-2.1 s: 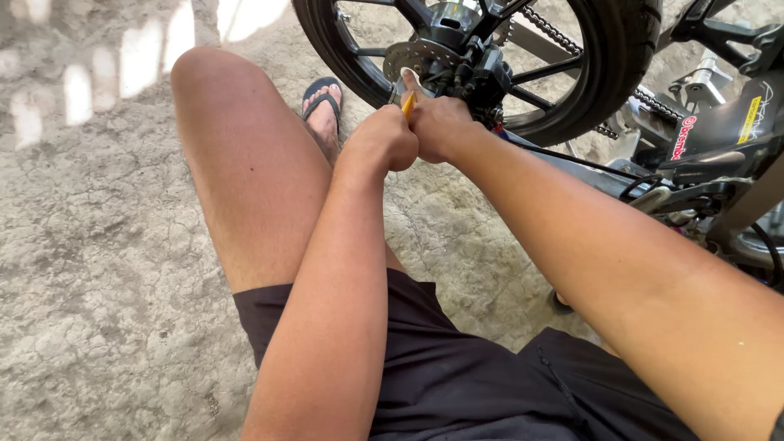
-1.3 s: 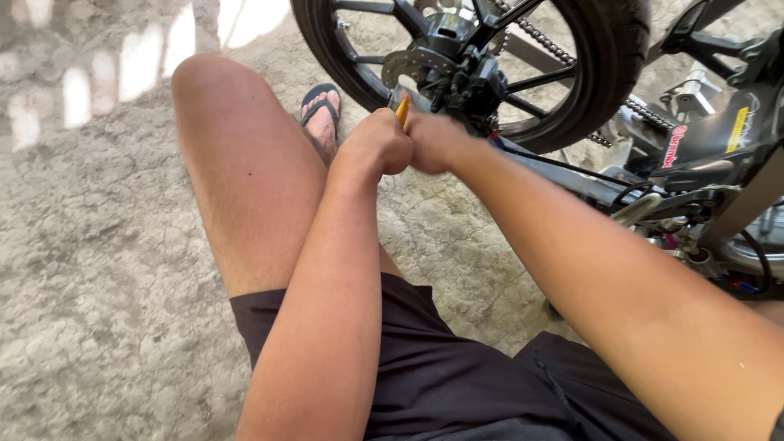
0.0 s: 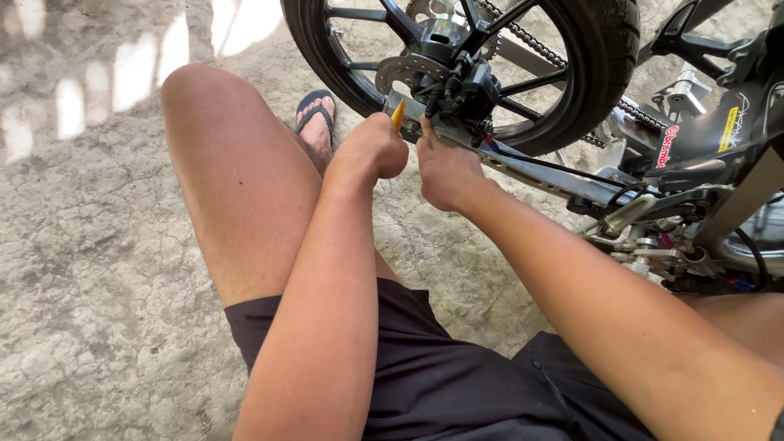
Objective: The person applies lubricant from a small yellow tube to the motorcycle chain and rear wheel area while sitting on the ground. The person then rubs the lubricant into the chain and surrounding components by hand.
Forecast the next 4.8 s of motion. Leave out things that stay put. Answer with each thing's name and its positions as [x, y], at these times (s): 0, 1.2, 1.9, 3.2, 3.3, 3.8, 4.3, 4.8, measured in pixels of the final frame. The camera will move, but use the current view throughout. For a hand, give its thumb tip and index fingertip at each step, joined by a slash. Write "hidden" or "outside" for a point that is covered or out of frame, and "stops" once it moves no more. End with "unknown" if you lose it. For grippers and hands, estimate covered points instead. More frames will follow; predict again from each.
left hand: [392, 146]/[388, 139] [395, 147]/[392, 137] [394, 158]/[394, 149] [393, 158]/[391, 146] [389, 156]/[388, 144] [395, 149]/[391, 137] [395, 154]/[394, 142] [408, 155]/[400, 146]
right hand: [437, 177]/[426, 134] [435, 162]/[422, 115] [421, 149]/[414, 95] [433, 160]/[431, 105] [460, 176]/[454, 129] [431, 159]/[428, 133] [414, 153]/[409, 101] [425, 157]/[415, 110]

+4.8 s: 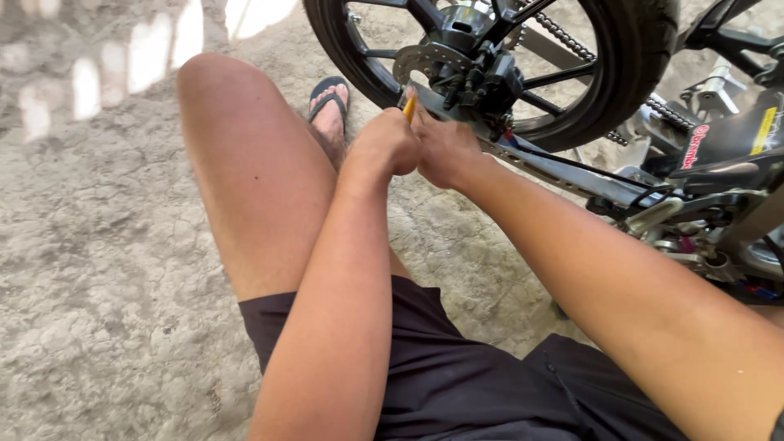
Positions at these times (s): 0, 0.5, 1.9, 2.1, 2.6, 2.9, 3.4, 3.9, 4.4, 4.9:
small yellow lubricant tube: [409, 109] [405, 109] [408, 107] [410, 106] [414, 110] [445, 122] [443, 124] [467, 145] [487, 164] [486, 165]
left hand: [408, 146]/[401, 137] [403, 142]/[397, 136] [408, 140]/[397, 127] [407, 143]/[396, 127] [411, 144]/[403, 132] [439, 158]/[433, 143] [439, 155]/[431, 149] [454, 173]/[448, 162] [468, 191]/[465, 181] [464, 192]/[463, 184]
right hand: [426, 148]/[415, 100] [431, 155]/[413, 106] [435, 160]/[443, 129] [453, 171]/[459, 150] [482, 189]/[489, 156] [466, 186]/[469, 166] [534, 211]/[549, 170] [551, 216]/[575, 179] [558, 220]/[587, 205] [541, 215]/[574, 178]

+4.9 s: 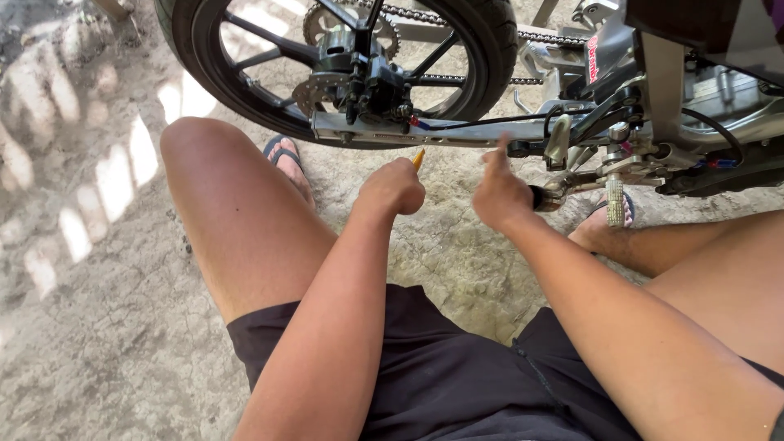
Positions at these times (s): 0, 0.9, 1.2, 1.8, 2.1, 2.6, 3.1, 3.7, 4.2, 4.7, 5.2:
small yellow lubricant tube: [418, 159] [416, 162] [408, 159] [395, 159] [395, 159] [390, 152] [344, 141] [337, 141] [331, 138] [328, 136] [340, 130]
left hand: [405, 191]/[406, 183] [403, 191]/[406, 183] [399, 193]/[398, 179] [390, 192]/[389, 178] [387, 196]/[388, 182] [390, 182]/[387, 173] [372, 157]/[368, 152] [363, 155]/[359, 146] [360, 150]/[356, 144] [357, 147]/[353, 139] [367, 145]/[365, 136]
right hand: [491, 188]/[511, 141] [495, 167]/[540, 129] [456, 175]/[490, 125] [456, 182]/[489, 123] [458, 185]/[487, 119] [446, 189]/[438, 146] [439, 190]/[421, 151] [453, 200]/[434, 160] [429, 189]/[401, 154] [426, 189]/[400, 150] [503, 200]/[474, 163]

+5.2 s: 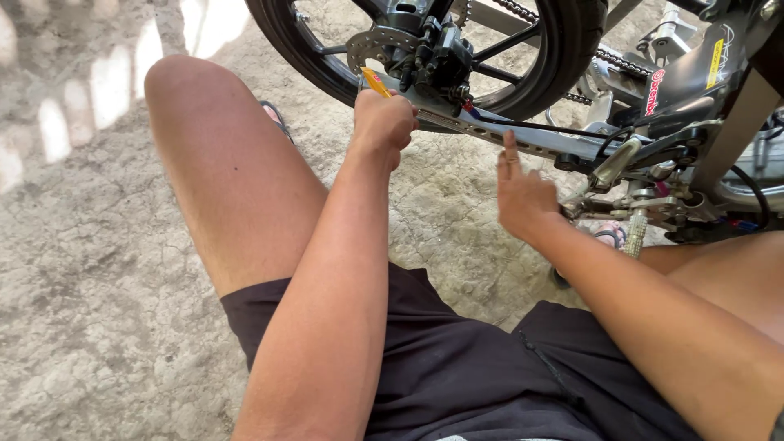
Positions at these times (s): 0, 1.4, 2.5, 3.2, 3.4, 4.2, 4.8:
small yellow lubricant tube: [377, 83] [385, 86] [388, 91] [392, 93] [406, 103] [398, 174] [392, 177]
left hand: [402, 106]/[401, 97] [409, 108]/[407, 102] [409, 112]/[407, 108] [415, 113]/[414, 113] [427, 123]/[426, 125] [425, 179]/[415, 174] [416, 178]/[414, 175]
right hand: [523, 193]/[501, 150] [494, 151]/[522, 131] [472, 142]/[502, 118] [482, 154]/[514, 139] [479, 156]/[519, 138] [507, 202]/[492, 167] [503, 198]/[498, 173]

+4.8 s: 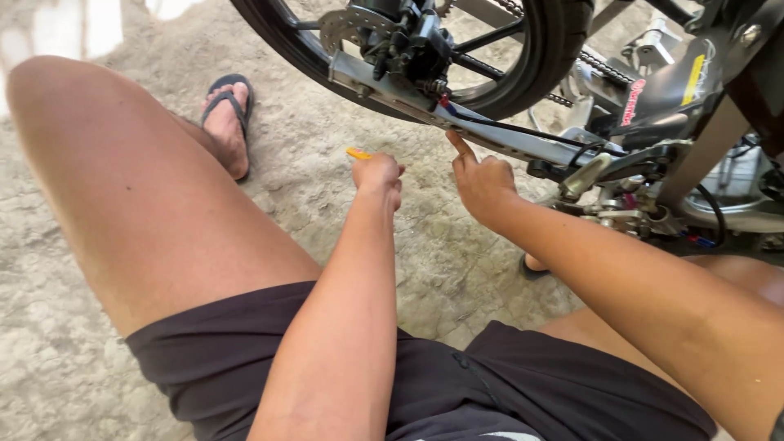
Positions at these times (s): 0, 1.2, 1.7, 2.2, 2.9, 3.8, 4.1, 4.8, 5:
small yellow lubricant tube: [361, 156] [355, 152] [361, 151] [362, 149] [361, 150] [363, 151] [383, 133] [367, 61] [366, 53]
small white tube cap: hidden hidden hidden hidden hidden hidden [409, 152] [409, 83] hidden
left hand: [386, 157]/[384, 155] [376, 152]/[380, 152] [378, 149]/[381, 152] [380, 150]/[388, 155] [382, 153]/[387, 154] [392, 154]/[385, 146] [404, 133]/[401, 129] [402, 61]/[388, 54] [400, 47]/[392, 46]
right hand: [471, 183]/[468, 157] [451, 171]/[437, 142] [457, 171]/[438, 140] [460, 169]/[440, 140] [448, 173]/[429, 140] [482, 212]/[467, 171] [444, 199]/[451, 189] [426, 62]/[419, 78] [419, 44]/[411, 67]

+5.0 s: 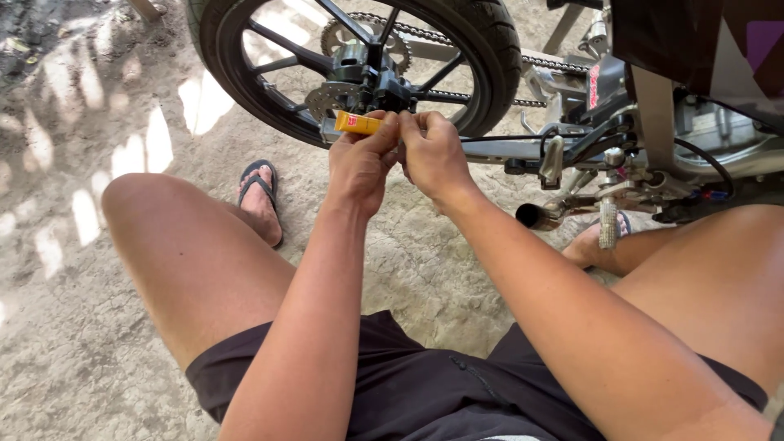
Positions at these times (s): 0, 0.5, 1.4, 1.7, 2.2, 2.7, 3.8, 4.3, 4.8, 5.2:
small yellow lubricant tube: [363, 125] [370, 130] [374, 133] [372, 138] [367, 131] [381, 129] stops
small white tube cap: hidden hidden [404, 136] [405, 145] [408, 145] [424, 143] hidden hidden hidden hidden
left hand: [388, 116]/[385, 113] [381, 112]/[391, 124] [381, 112]/[388, 126] [378, 102]/[387, 138] [367, 102]/[380, 125] [380, 107]/[395, 120] [391, 113]/[390, 112] [388, 110]/[391, 111] [387, 111]/[390, 112] [386, 110]/[396, 114]
right hand: [403, 110]/[403, 128] [407, 118]/[407, 113] [403, 140]/[410, 101] [403, 149]/[397, 115] [406, 151]/[427, 108] [421, 146]/[447, 106] [425, 149]/[462, 100] [425, 149]/[464, 99] [423, 148]/[464, 96] [436, 138]/[484, 83]

